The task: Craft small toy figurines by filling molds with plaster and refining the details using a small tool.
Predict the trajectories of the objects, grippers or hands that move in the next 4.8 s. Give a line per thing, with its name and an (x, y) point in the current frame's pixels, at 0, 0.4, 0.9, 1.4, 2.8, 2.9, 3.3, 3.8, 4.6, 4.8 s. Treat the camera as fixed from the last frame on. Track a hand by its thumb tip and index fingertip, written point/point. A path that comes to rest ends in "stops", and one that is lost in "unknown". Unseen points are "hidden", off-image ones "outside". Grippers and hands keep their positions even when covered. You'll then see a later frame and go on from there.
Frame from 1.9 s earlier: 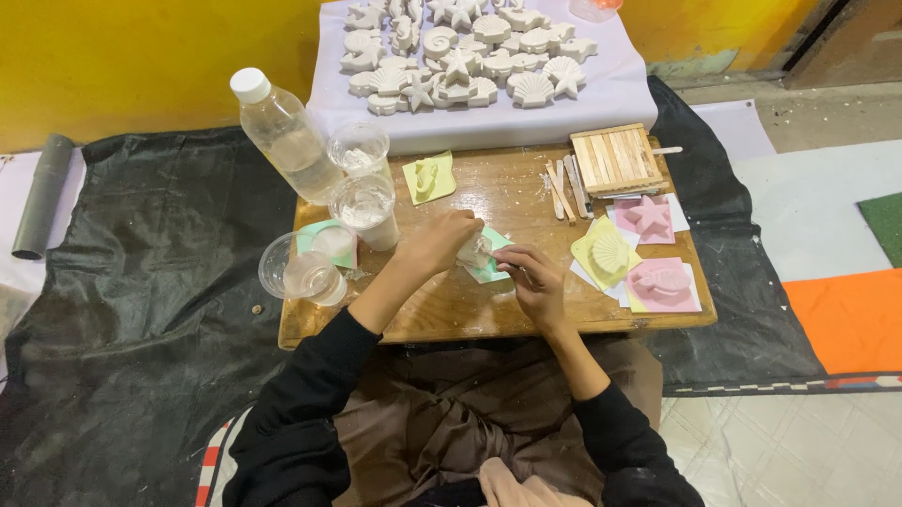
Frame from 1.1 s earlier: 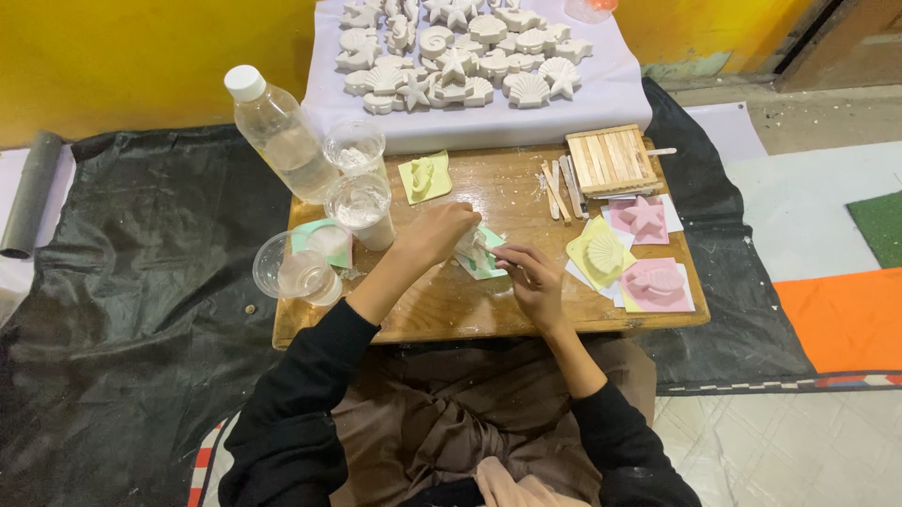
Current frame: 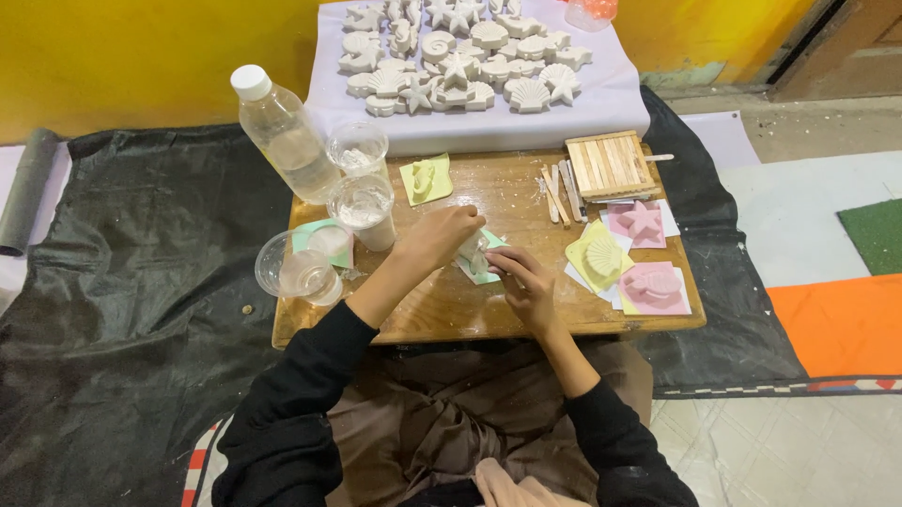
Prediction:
right hand: (489, 262)/(484, 258) (495, 266)/(490, 264) (505, 269)/(498, 267) (512, 276)/(503, 277) (499, 260)/(492, 258) (497, 261)/(490, 258) (501, 262)/(492, 264) (507, 267)/(498, 268) (514, 269)/(503, 272) (516, 267)/(505, 273)

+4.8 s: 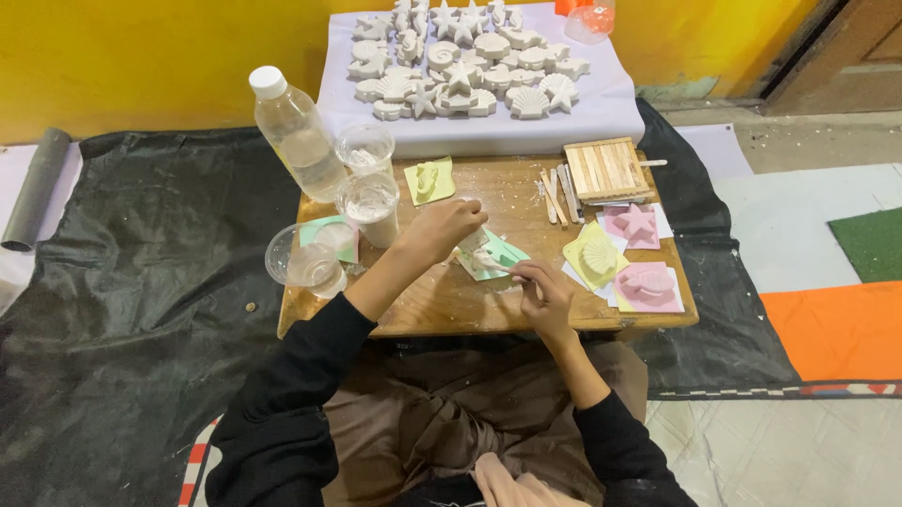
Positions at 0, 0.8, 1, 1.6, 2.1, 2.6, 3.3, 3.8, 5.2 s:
plaster-coated stirring stick: (498, 265) (514, 258) (516, 255) (500, 255) (513, 254) (505, 246) (482, 248) (478, 243) (496, 256)
left hand: (437, 233)/(468, 227) (436, 235)/(470, 227) (437, 236)/(471, 227) (438, 234)/(473, 223) (442, 236)/(472, 226) (441, 246)/(478, 218) (444, 246)/(481, 228) (457, 245)/(483, 225) (440, 249)/(482, 224)
right hand: (517, 266)/(507, 272) (521, 245)/(512, 255) (521, 240)/(515, 250) (501, 248)/(493, 254) (524, 238)/(516, 246) (522, 249)/(518, 252) (501, 255)/(487, 256) (489, 252)/(478, 252) (508, 259)/(496, 263)

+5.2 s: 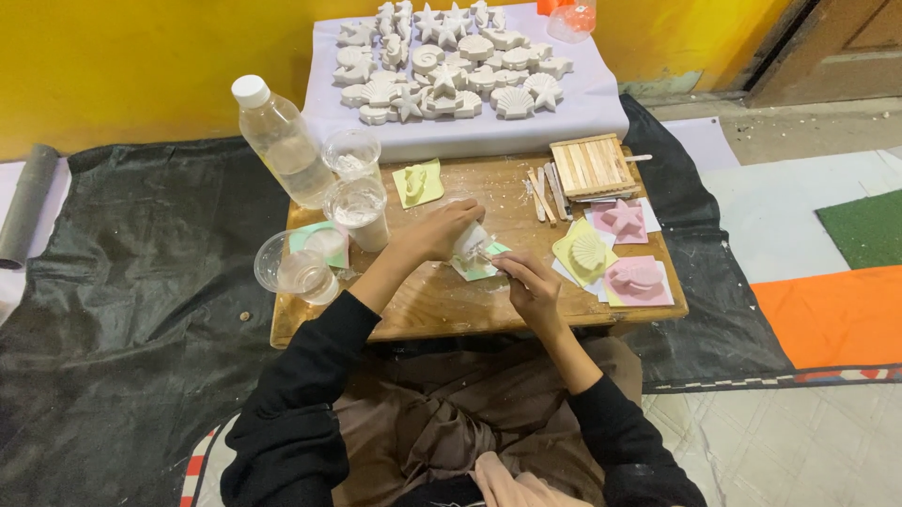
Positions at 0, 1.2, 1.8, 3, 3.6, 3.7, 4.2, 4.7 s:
small clear plastic mixing cup: (471, 241) (457, 228) (440, 239) (442, 246) (452, 248) (452, 248) (452, 249) (463, 253)
plaster-coated stirring stick: (489, 258) (485, 260) (489, 262) (509, 261) (471, 251) (472, 253) (457, 247) (469, 250)
left hand: (433, 252)/(474, 226) (422, 245)/(460, 210) (429, 262)/(442, 226) (432, 265)/(448, 230) (459, 267)/(465, 228) (462, 263)/(465, 227) (474, 271)/(475, 231) (482, 278)/(484, 235)
right hand: (500, 260)/(489, 264) (506, 259)/(491, 264) (506, 258)/(492, 264) (530, 252)/(519, 260) (489, 252)/(478, 259) (492, 252)/(481, 258) (475, 262)/(459, 268) (498, 257)/(477, 269)

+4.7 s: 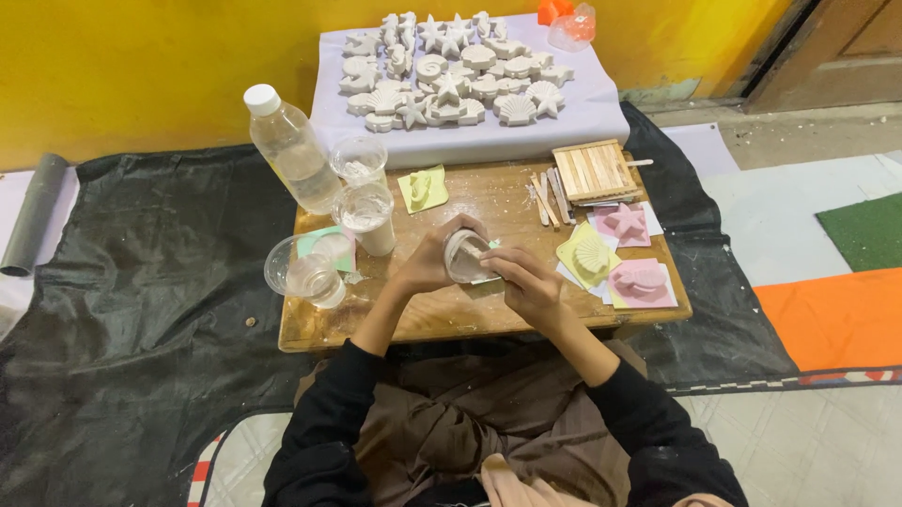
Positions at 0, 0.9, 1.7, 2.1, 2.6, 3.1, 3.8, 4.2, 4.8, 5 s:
small clear plastic mixing cup: (467, 255) (464, 247) (474, 246) (476, 250) (475, 245) (437, 246) (422, 278) (410, 284) stops
plaster-coated stirring stick: (474, 251) (475, 258) (504, 244) (504, 259) (497, 264) (486, 263) (486, 268) (486, 268) (497, 265) (496, 269)
left hand: (486, 279)/(487, 237) (474, 266)/(475, 227) (460, 260)/(485, 228) (447, 249)/(491, 228) (438, 245)/(483, 217) (437, 269)/(437, 231) (442, 300)/(413, 269) (436, 306)/(386, 256) (473, 313)/(467, 302) (470, 290)/(475, 290)
right hand: (502, 258)/(481, 270) (497, 257)/(485, 271) (518, 242)/(509, 241) (509, 247)/(498, 250) (516, 263)/(506, 268) (510, 265)/(498, 268) (509, 269)/(497, 275) (502, 262)/(492, 269) (520, 261)/(507, 269) (520, 264)/(508, 270)

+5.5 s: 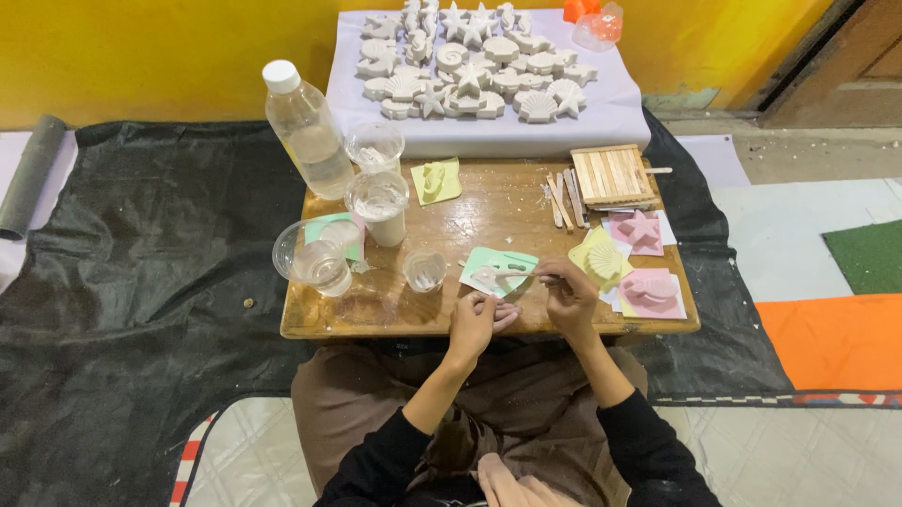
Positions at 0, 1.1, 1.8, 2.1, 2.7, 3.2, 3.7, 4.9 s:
plaster-coated stirring stick: (519, 273) (529, 258) (548, 237) (553, 240) (555, 247) (442, 247) stops
left hand: (501, 298)/(507, 302) (466, 292)/(470, 292) (475, 288)/(480, 287) (480, 293)/(487, 293) (468, 294)/(470, 304) (481, 294)/(479, 293) (472, 290)/(469, 288) (472, 289)/(469, 291)
right hand: (545, 265)/(533, 271) (542, 245)/(537, 255) (583, 229)/(575, 233) (591, 234)/(585, 236) (594, 241)/(587, 243) (468, 234)/(468, 217) (527, 241)/(533, 226) (520, 236)/(530, 214)

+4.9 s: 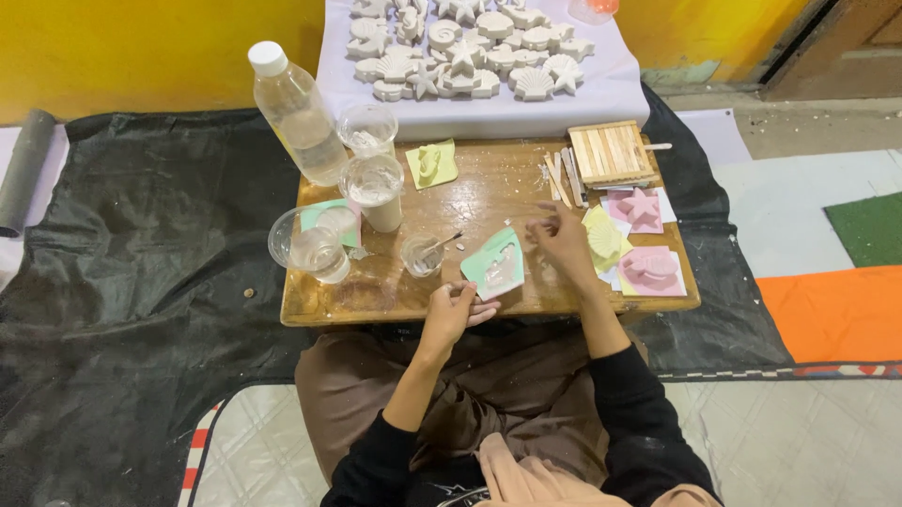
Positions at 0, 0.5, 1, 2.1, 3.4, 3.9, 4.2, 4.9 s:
left hand: (474, 283)/(470, 284) (477, 286)/(471, 286) (479, 285)/(474, 279) (485, 275)/(470, 269) (489, 281)/(463, 266) stops
right hand: (521, 227)/(530, 204) (513, 245)/(510, 224) (515, 239)/(514, 214) (523, 259)/(520, 233) (532, 262)/(527, 235) (525, 259)/(525, 238) (519, 264)/(521, 241) (532, 266)/(530, 245)

